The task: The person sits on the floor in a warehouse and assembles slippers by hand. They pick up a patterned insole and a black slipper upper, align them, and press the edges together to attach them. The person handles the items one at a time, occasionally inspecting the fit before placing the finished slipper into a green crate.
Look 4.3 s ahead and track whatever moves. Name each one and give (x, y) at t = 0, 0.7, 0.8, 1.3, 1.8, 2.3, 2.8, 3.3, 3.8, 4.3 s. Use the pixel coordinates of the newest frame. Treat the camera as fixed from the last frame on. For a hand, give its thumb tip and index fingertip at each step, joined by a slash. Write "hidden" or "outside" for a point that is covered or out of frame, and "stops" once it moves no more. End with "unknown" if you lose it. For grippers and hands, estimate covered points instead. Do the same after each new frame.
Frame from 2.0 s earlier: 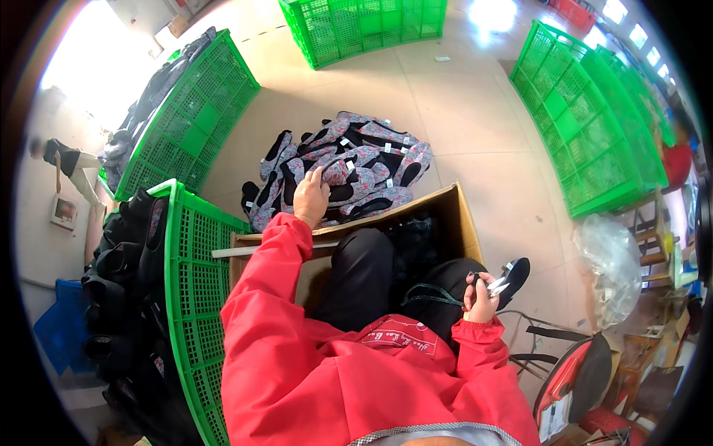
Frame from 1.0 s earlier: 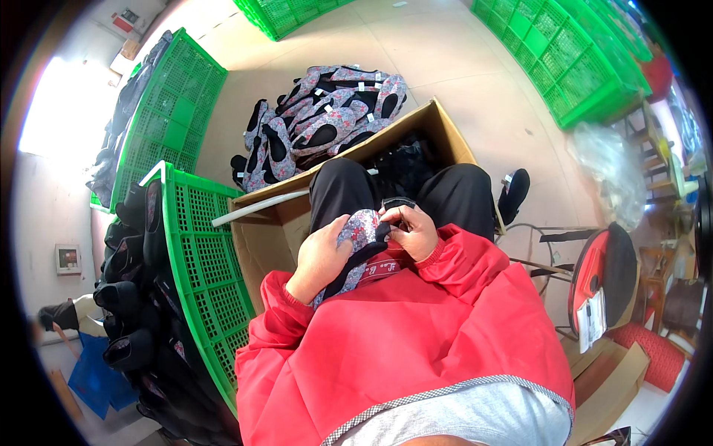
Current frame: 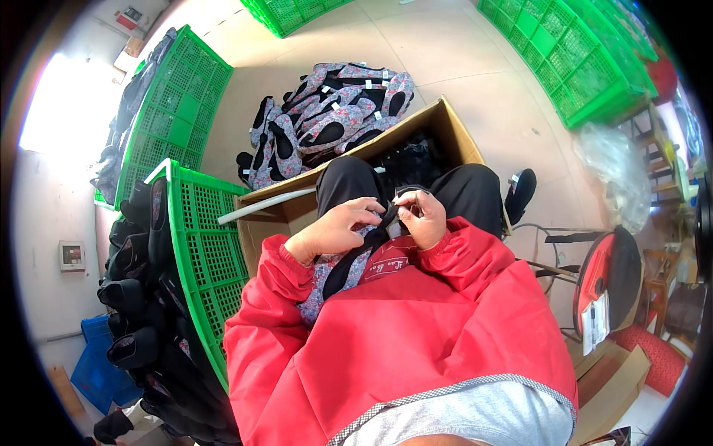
small metal scissors: (405, 195) (401, 226) (401, 229) (394, 227) (393, 225) (392, 226) (392, 226) (392, 226) (396, 216) (394, 220)
left hand: (364, 238)/(379, 226) (381, 212)/(371, 221) (382, 210)/(373, 220) (387, 207)/(379, 219) (386, 205)/(380, 217) (387, 206)/(383, 217) (387, 205)/(384, 216) (386, 206)/(383, 217) (383, 191)/(378, 202) (373, 238)/(385, 224)
right hand: (399, 211)/(400, 203) (432, 215)/(419, 214) (424, 222)/(409, 224) (398, 222)/(395, 232) (397, 220)/(397, 229) (391, 218)/(392, 228) (392, 217)/(392, 227) (391, 217)/(393, 228) (401, 207)/(399, 218) (409, 211)/(399, 221)

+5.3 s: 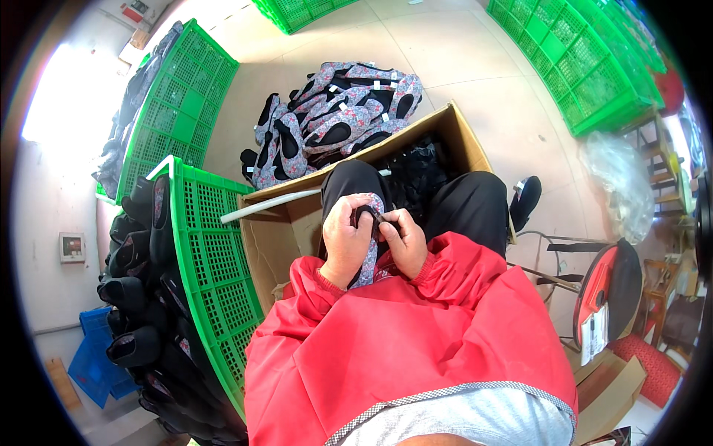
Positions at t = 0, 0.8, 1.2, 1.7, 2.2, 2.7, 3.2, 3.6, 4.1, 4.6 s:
black slipper upper with floral lining: (365, 240) (365, 243) (358, 249) (361, 261) (365, 261) (368, 257) (362, 269) (355, 284) (363, 282) (368, 276)
small metal scissors: hidden (394, 211) (384, 205) (388, 208) (389, 208) (391, 209) (393, 213) (390, 234) (377, 234) (389, 233)
left hand: (364, 211)/(366, 202) (357, 230)/(352, 210) (349, 226)/(348, 215) (364, 241)/(367, 228) (362, 230)/(360, 229) (356, 269)/(353, 263) (344, 265)/(345, 259) (350, 264)/(351, 257) (361, 269)/(363, 258) (365, 259)/(363, 257)
right hand: (383, 224)/(383, 223) (376, 222)/(386, 197) (381, 214)/(380, 197) (384, 231)/(382, 218) (385, 231)/(384, 218) (385, 234)/(386, 223) (388, 240)/(389, 230) (389, 253)/(385, 245) (379, 247)/(379, 247) (381, 246)/(378, 241)

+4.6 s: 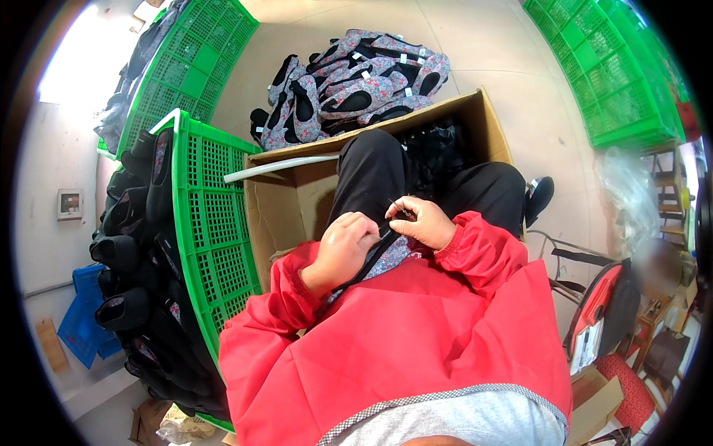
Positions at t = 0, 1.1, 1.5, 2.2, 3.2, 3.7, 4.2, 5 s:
black slipper upper with floral lining: (377, 254) (366, 255) (365, 256) (370, 254) (367, 251) (389, 246) stops
small metal scissors: (403, 212) (395, 263) (385, 247) (378, 232) (414, 210) (407, 208) (406, 201) (411, 205)
left hand: (377, 236)/(374, 234) (358, 221)/(356, 220) (358, 219)/(355, 219) (360, 221)/(358, 220) (351, 209)/(357, 207) (388, 241)/(389, 234) (389, 241)/(391, 228) (387, 226)/(386, 224)
right hand: (394, 224)/(391, 219) (403, 270)/(391, 250) (391, 257)/(380, 237) (380, 241)/(379, 223) (399, 225)/(405, 202) (401, 221)/(396, 207) (399, 226)/(392, 211) (411, 210)/(400, 198)

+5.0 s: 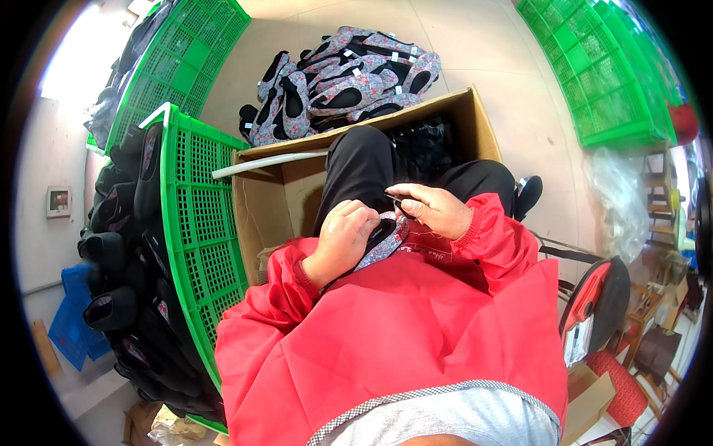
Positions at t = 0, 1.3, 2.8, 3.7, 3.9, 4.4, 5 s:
black slipper upper with floral lining: (379, 241) (380, 242) (357, 246) (366, 208) (380, 179) (395, 189) (378, 236)
small metal scissors: (401, 201) hidden (424, 218) (409, 185) (412, 158) (422, 142) (410, 197)
left hand: (377, 222)/(375, 220) (379, 222)/(374, 220) (404, 141)/(405, 138) (370, 190)/(365, 182) (391, 183)/(389, 177) (387, 163)/(390, 131) (376, 224)/(379, 212)
right hand: (401, 206)/(390, 194) (403, 226)/(404, 219) (413, 227)/(411, 222) (387, 200)/(399, 161) (390, 171)/(402, 138) (416, 153)/(415, 133) (409, 212)/(398, 209)

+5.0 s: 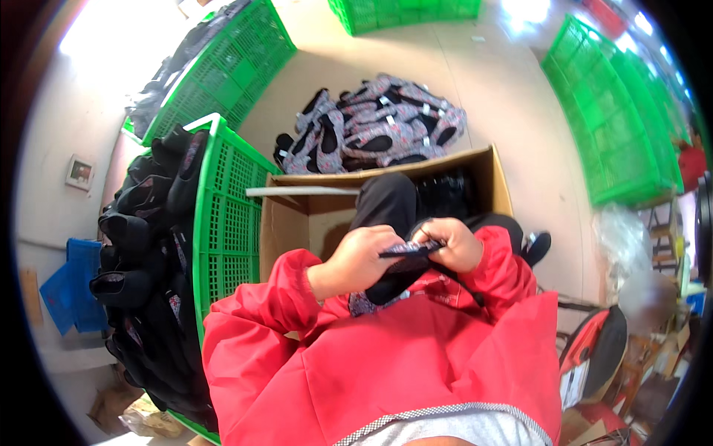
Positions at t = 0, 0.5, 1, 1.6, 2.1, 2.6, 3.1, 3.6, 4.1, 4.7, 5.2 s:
black slipper upper with floral lining: (397, 270) (399, 266) (380, 233) (380, 215) (385, 235) (385, 237) (384, 236) (383, 227) (358, 226) (359, 228) (369, 230)
small metal scissors: (429, 237) (422, 225) (419, 253) (429, 254) (423, 254) (419, 257) (417, 256) (419, 234) (423, 233) (415, 222) (427, 218)
left hand: (396, 258)/(401, 247) (379, 242)/(411, 244) (379, 229)/(383, 204) (422, 199)/(392, 182) (364, 222)/(358, 203) (363, 241)/(361, 228) (363, 235)/(357, 239) (359, 214)/(366, 216) (350, 209)/(351, 211) (352, 209)/(354, 213) (358, 217)/(361, 214)
right hand: (426, 251)/(417, 247) (406, 239)/(401, 227) (408, 266)/(402, 253) (412, 264)/(413, 247) (405, 263)/(411, 249) (402, 268)/(408, 255) (401, 265)/(410, 254) (404, 243)/(405, 233) (408, 240)/(402, 237) (397, 244)/(398, 233) (418, 231)/(421, 228)

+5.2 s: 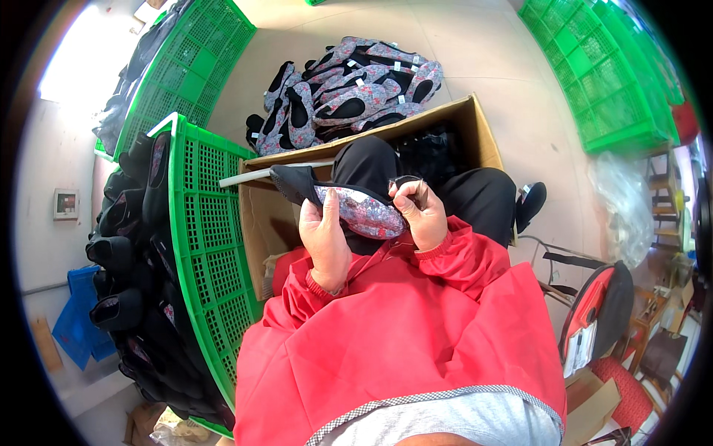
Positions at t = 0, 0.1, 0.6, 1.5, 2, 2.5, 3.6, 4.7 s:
black slipper upper with floral lining: (343, 205) (341, 205) (353, 213) (332, 213) (331, 213) (330, 213) (376, 177) (372, 174)
small metal scissors: (404, 183) (407, 187) (404, 198) (422, 209) (406, 208) (407, 206) (431, 206) (417, 221)
left hand: (328, 194)/(331, 190) (326, 196)/(330, 192) (349, 216)/(346, 199) (393, 202)/(391, 198) (394, 200)/(394, 197) (394, 199)/(395, 196) (377, 189)/(381, 163) (399, 202)/(403, 197)
right hand: (396, 199)/(399, 195) (400, 205)/(403, 188) (393, 227)/(395, 206) (433, 202)/(421, 188) (409, 223)/(405, 205) (408, 220)/(403, 204) (423, 195)/(413, 201) (416, 199)/(406, 201)

